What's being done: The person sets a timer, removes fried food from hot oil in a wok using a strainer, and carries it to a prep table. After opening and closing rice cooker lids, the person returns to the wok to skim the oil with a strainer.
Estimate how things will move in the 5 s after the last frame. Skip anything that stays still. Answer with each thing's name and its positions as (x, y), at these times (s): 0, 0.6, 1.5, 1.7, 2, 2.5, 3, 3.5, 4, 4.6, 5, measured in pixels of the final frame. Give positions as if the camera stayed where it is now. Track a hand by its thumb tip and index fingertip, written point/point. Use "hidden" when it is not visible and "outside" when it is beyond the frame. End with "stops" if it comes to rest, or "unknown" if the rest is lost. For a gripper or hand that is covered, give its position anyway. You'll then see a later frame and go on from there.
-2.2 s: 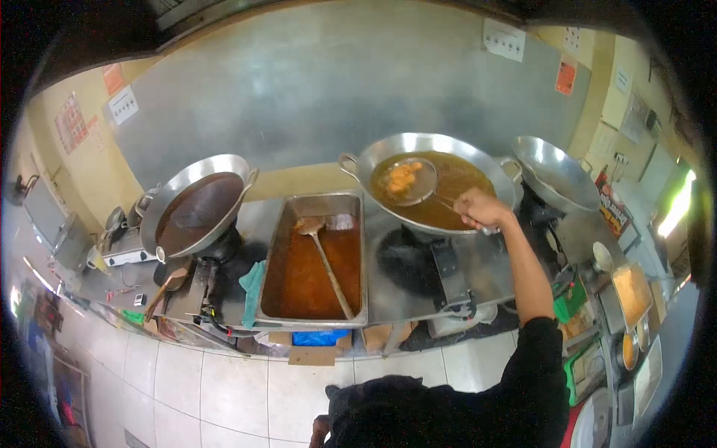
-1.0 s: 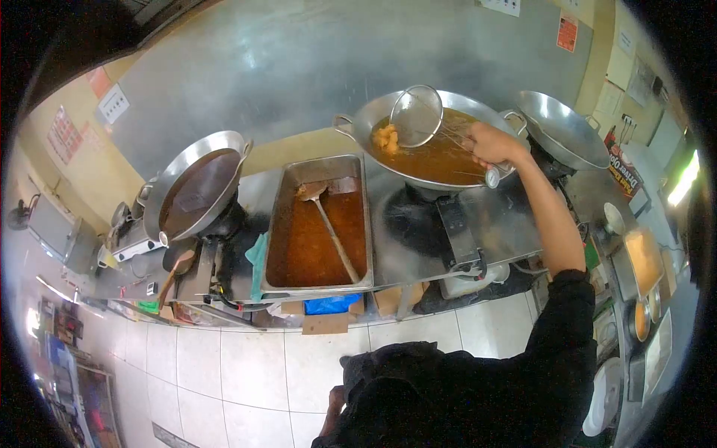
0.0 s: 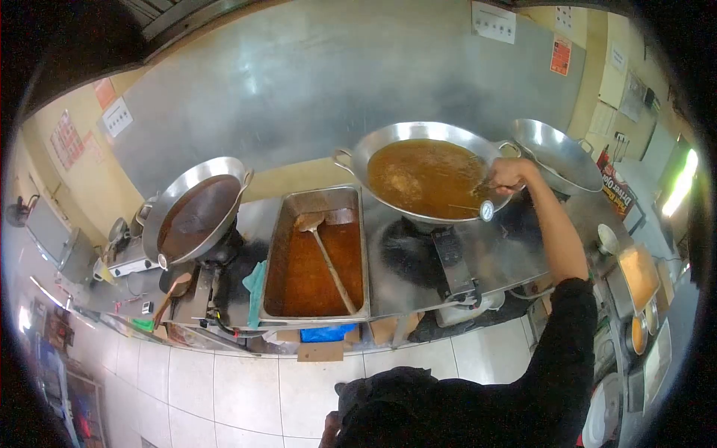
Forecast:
round metal mesh skimmer: (475, 183) (409, 155) (406, 145) (406, 139) (401, 128) (301, 180) (288, 216) (300, 212) (305, 214) (438, 103) (481, 162)
right hand: (498, 188)/(502, 192) (441, 174)/(441, 179) (440, 179)/(438, 180) (443, 178)/(445, 184) (451, 182)/(447, 167) (404, 229)/(386, 214) (388, 259)/(364, 242) (387, 256)/(367, 238) (382, 252)/(363, 234) (494, 178)/(486, 151) (516, 198)/(518, 201)

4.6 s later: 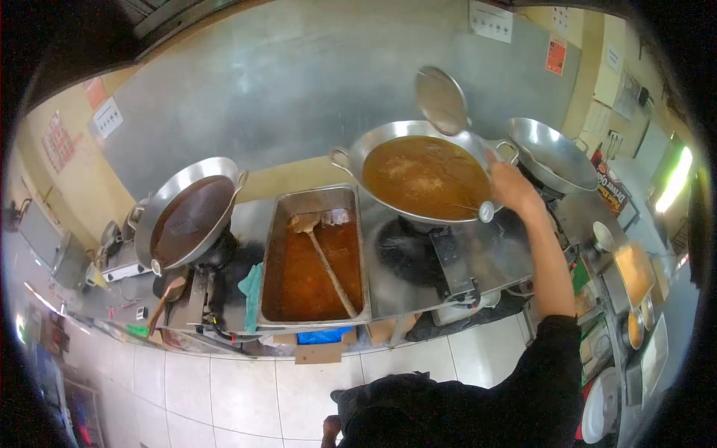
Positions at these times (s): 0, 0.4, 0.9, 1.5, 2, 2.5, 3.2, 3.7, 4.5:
round metal mesh skimmer: (443, 103) (482, 163) (412, 155) (403, 152) (485, 141) (461, 171) (410, 148) (404, 142) (392, 131)
left hand: (342, 420)/(341, 422) (342, 413)/(342, 414) (343, 409)/(344, 410) (342, 408)/(342, 409) (344, 407)/(345, 408) (346, 403)/(346, 403) (346, 408)/(345, 408) (345, 411)/(344, 412) (344, 417)/(342, 417)
right hand: (498, 179)/(490, 152) (517, 199)/(519, 201) (455, 177)/(451, 177) (452, 179)/(445, 176) (516, 183)/(514, 180) (493, 184)/(491, 186) (441, 170)/(440, 174) (436, 175)/(436, 180) (431, 187)/(425, 181)

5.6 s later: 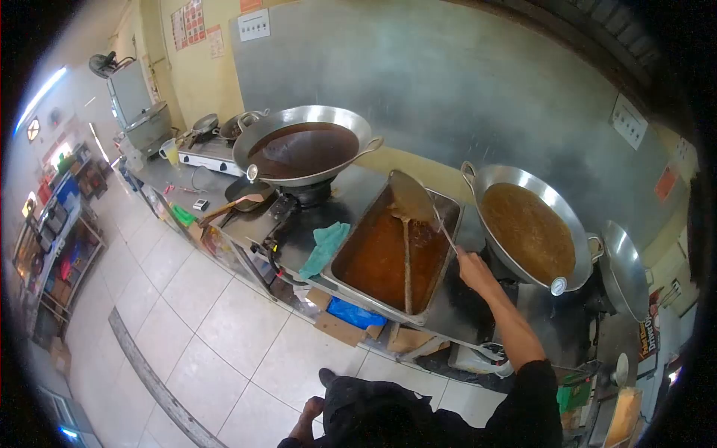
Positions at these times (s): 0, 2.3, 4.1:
round metal mesh skimmer: (412, 198) (527, 217) (526, 210)
right hand: (465, 262)/(462, 255) (548, 251)/(550, 255) (552, 249)/(551, 249)

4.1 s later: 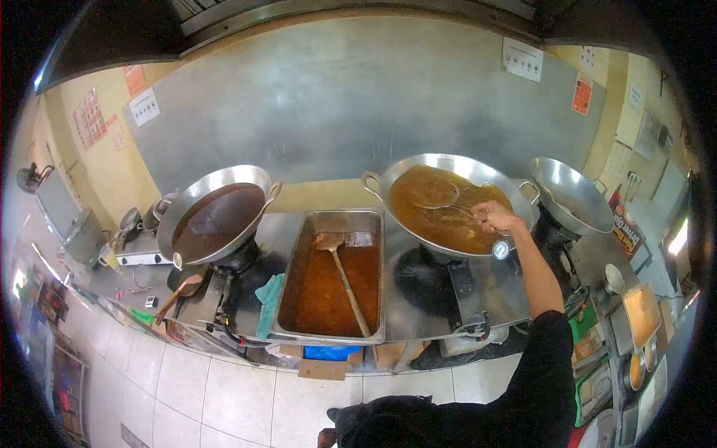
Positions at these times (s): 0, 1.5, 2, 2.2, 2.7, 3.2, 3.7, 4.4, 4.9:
round metal mesh skimmer: (437, 194) (472, 202) (428, 214) (417, 210) (406, 187) (343, 211) (332, 228) stops
right hand: (478, 218)/(477, 219) (507, 229)/(498, 222) (481, 240)/(476, 238) (465, 250)/(460, 249) (442, 254)/(436, 247) (394, 298)/(394, 286) (375, 290)/(369, 280) (356, 305)/(354, 295) (343, 301)/(343, 294)

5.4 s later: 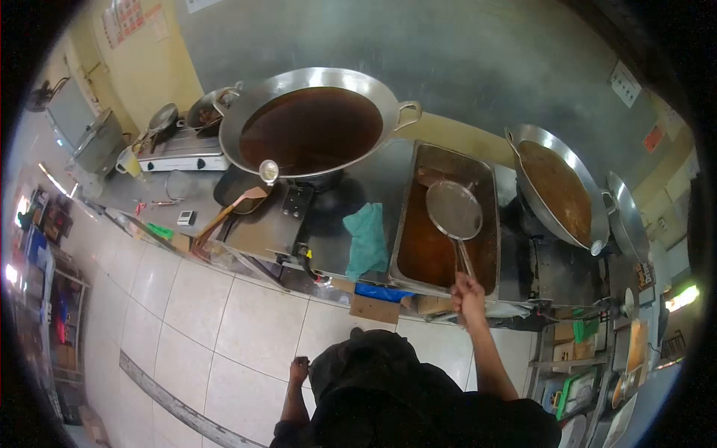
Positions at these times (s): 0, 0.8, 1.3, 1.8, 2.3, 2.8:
round metal mesh skimmer: (455, 212) (435, 218) stops
left hand: (308, 359)/(309, 361) (257, 369)/(258, 367) (201, 404)/(192, 391) (169, 340)/(162, 322) (154, 308)/(152, 291) (155, 315)/(154, 298)
right hand: (460, 279)/(458, 274) (390, 272)/(410, 260) (249, 357)/(220, 342) (185, 295)/(164, 295) (176, 265)/(160, 267) (171, 274)/(156, 273)

